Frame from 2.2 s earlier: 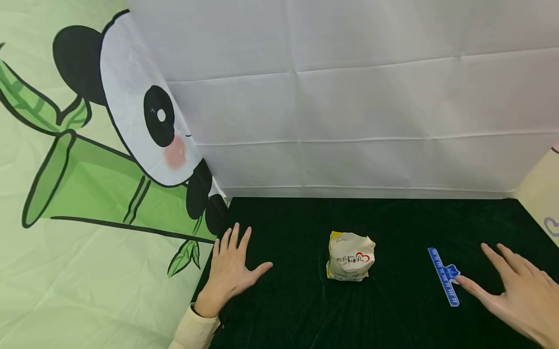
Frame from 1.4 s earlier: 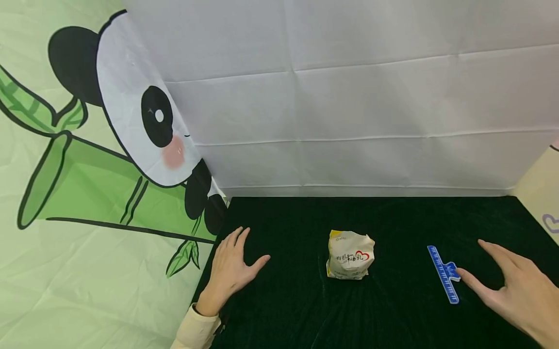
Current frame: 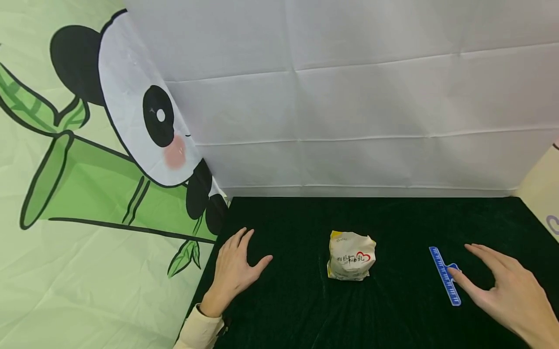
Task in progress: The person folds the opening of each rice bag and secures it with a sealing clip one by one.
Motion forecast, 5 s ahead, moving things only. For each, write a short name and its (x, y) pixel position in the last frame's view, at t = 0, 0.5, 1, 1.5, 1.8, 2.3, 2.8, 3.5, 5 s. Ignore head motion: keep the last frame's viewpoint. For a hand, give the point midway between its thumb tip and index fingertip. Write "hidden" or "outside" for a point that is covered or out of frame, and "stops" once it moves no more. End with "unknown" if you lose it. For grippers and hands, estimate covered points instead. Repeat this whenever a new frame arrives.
left hand: (254, 242) (256, 242) (258, 242) (261, 243) (263, 247) (266, 248) (268, 249) (267, 245) (276, 240)
right hand: (450, 257) (447, 255) (442, 255) (437, 254) (435, 255) (426, 256) (424, 255) (426, 253) (418, 234)

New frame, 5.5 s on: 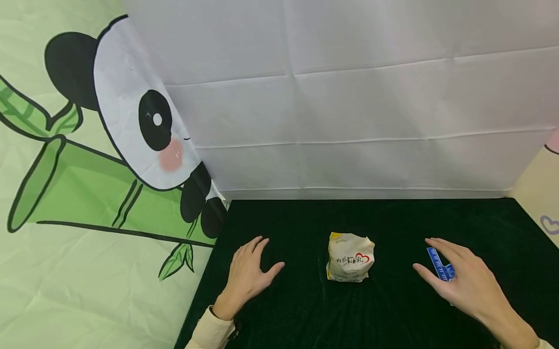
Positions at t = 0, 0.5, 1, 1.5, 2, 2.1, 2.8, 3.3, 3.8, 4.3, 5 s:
right hand: (412, 251) (405, 264) (400, 268) (399, 253) (400, 241) (400, 241) (387, 269) (383, 268) (380, 270) (381, 265) (377, 269)

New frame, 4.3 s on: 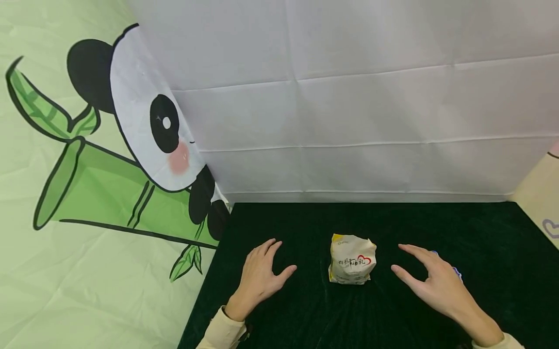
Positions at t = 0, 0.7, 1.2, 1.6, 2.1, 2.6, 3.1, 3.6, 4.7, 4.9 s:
left hand: (281, 253) (283, 253) (286, 253) (288, 253) (290, 253) (292, 253) (293, 254) (295, 253) (304, 250) (306, 251)
right hand: (387, 255) (384, 259) (383, 261) (381, 261) (379, 262) (378, 263) (379, 262) (379, 261) (376, 256) (377, 257)

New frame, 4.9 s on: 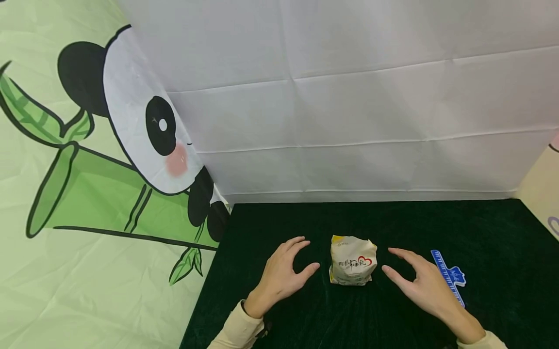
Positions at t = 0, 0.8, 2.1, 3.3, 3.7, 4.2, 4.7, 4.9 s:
right hand: (378, 256) (376, 256) (372, 255) (371, 252) stops

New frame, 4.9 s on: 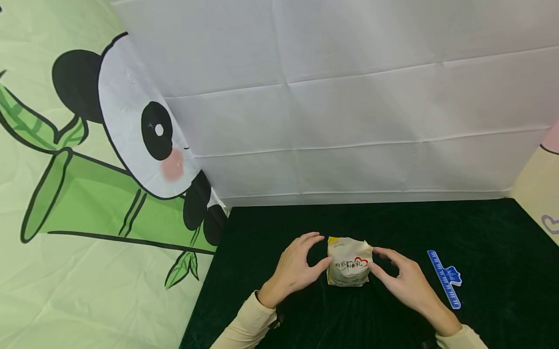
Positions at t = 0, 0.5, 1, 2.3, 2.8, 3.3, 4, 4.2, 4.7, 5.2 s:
left hand: (319, 246) (321, 245) (325, 244) (328, 243) (330, 242) (333, 242) (335, 240) stops

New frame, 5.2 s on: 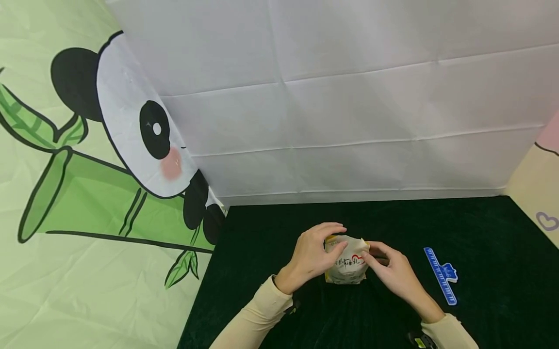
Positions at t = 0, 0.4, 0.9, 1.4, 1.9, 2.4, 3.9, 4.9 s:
right hand: (355, 246) (355, 244) (353, 242) (350, 238) (347, 239) (348, 238) (346, 240) (344, 240)

